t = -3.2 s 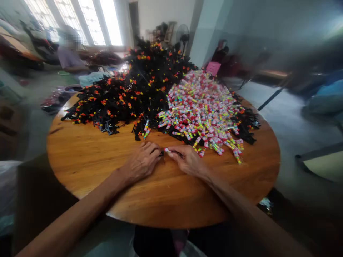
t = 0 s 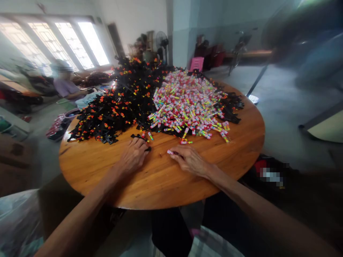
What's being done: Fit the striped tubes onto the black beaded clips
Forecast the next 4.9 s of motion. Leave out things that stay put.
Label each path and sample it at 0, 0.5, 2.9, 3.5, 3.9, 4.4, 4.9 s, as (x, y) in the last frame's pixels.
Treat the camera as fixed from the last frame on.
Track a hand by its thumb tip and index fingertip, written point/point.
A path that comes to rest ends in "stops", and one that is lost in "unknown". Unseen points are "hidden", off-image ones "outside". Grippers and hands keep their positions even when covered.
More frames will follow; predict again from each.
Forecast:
black beaded clip: (147, 148) (161, 156) hidden hidden hidden hidden hidden
black beaded clip: hidden hidden hidden (151, 137) (141, 135) (141, 152) (143, 148)
left hand: (148, 151)/(149, 151) (161, 158)/(164, 157) unknown

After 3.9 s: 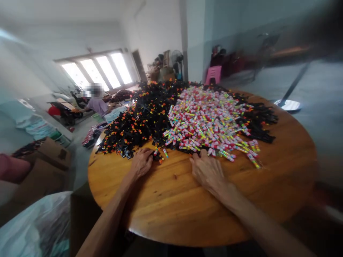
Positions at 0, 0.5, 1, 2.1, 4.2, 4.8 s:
black beaded clip: (155, 156) (155, 175) (157, 170) (177, 187) hidden hidden
striped tube: hidden hidden (174, 166) (184, 179) hidden hidden
left hand: (151, 155)/(155, 152) (153, 164)/(147, 170) (158, 170)/(159, 168) (177, 187)/(178, 181) (175, 178)/(177, 178) (171, 177)/(175, 174)
right hand: (193, 158)/(195, 159) (175, 168)/(177, 169) (176, 171)/(178, 171) (185, 182)/(180, 181) unknown

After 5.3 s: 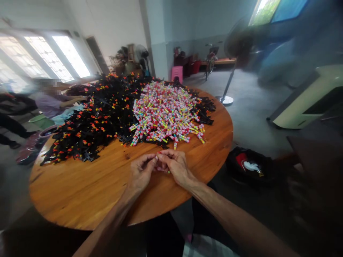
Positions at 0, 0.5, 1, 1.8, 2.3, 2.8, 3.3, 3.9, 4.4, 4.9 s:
striped tube: (157, 158) (153, 176) (166, 151) (159, 167) (161, 170) (148, 177) hidden hidden hidden hidden
black beaded clip: hidden (160, 148) (136, 157) (152, 172) (153, 174) (135, 181) hidden hidden hidden hidden
striped tube: hidden hidden hidden hidden hidden hidden (165, 161) (165, 162) (166, 163) (156, 160)
black beaded clip: hidden hidden hidden hidden hidden hidden (158, 148) (164, 149) (142, 165) (141, 167)
left hand: (155, 157)/(156, 158) (163, 144)/(158, 149) (136, 161)/(133, 167) (149, 175)/(152, 171) (153, 177)/(155, 175) (134, 187)/(138, 183) (110, 194)/(114, 182) (165, 143)/(165, 144) (142, 152)/(143, 159) (149, 168)/(146, 167)
right hand: (158, 155)/(159, 160) (156, 177)/(156, 177) (169, 153)/(167, 155) (162, 169)/(157, 169) (162, 172)/(158, 172) (159, 173)/(158, 169) (169, 165)/(167, 164) (169, 168)/(167, 164) (172, 169)/(167, 166) (157, 161)/(156, 164)

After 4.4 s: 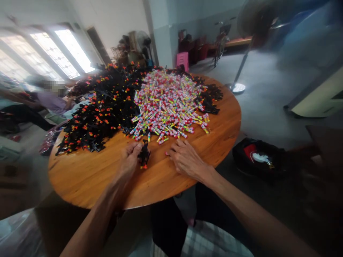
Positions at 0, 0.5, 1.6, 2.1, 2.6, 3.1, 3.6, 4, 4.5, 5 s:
striped tube: (167, 153) (156, 150) (157, 157) (134, 175) hidden hidden hidden hidden hidden hidden
black beaded clip: (144, 155) (143, 156) (152, 162) (123, 183) hidden hidden hidden hidden hidden hidden
black beaded clip: hidden hidden hidden hidden hidden (127, 136) (120, 159) (124, 159) (132, 166) (137, 167)
striped tube: hidden hidden hidden hidden hidden hidden hidden (134, 173) (143, 165) (143, 161)
striped tube: hidden hidden hidden hidden hidden hidden (131, 158) (140, 150) stops
left hand: (143, 143)/(145, 149) (150, 158)/(148, 157) (153, 164)/(157, 159) (125, 187)/(129, 176) (87, 194)/(89, 184) (127, 139)/(128, 139) (110, 168)/(111, 168) (127, 161)/(128, 157) (133, 167)/(134, 166) (135, 171)/(140, 167)
right hand: (173, 158)/(169, 156) (158, 151)/(157, 154) (159, 155)/(160, 161) (151, 164)/(155, 174) (151, 146)/(150, 142) (146, 146)/(144, 142) (142, 151)/(142, 154) (135, 172)/(138, 168) (146, 167)/(145, 167) (145, 163)/(142, 166)

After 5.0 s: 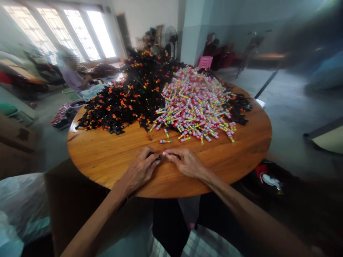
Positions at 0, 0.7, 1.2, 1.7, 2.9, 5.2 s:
black beaded clip: (159, 158) (160, 159) (146, 161) hidden hidden hidden
striped tube: (165, 153) (166, 156) (160, 158) hidden hidden hidden
left hand: (156, 161)/(161, 159) (159, 164)/(164, 159) (147, 164)/(151, 158) (103, 162)/(106, 152) (156, 153)/(158, 151) (115, 132)/(118, 131)
right hand: (168, 155)/(163, 158) (169, 157)/(164, 159) (169, 151)/(171, 162) (168, 147)/(163, 145) (165, 149)/(164, 152) unknown

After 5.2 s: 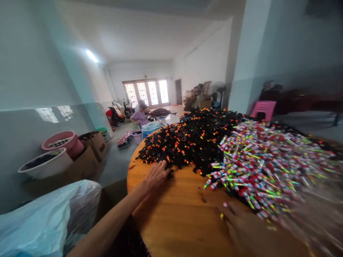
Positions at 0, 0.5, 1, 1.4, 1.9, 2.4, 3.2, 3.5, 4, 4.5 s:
black beaded clip: (169, 172) (200, 209) (198, 205) (198, 203) (204, 206) (207, 208) (213, 211) (213, 211) (214, 213) (215, 218)
striped tube: hidden (221, 209) (217, 207) (213, 205) (212, 207) (215, 207) (220, 208) (220, 210) (222, 211) (224, 217)
left hand: (166, 174)/(169, 173) (194, 209)/(197, 205) (197, 206)/(199, 200) (196, 209)/(200, 206) (207, 209)/(204, 213) unknown

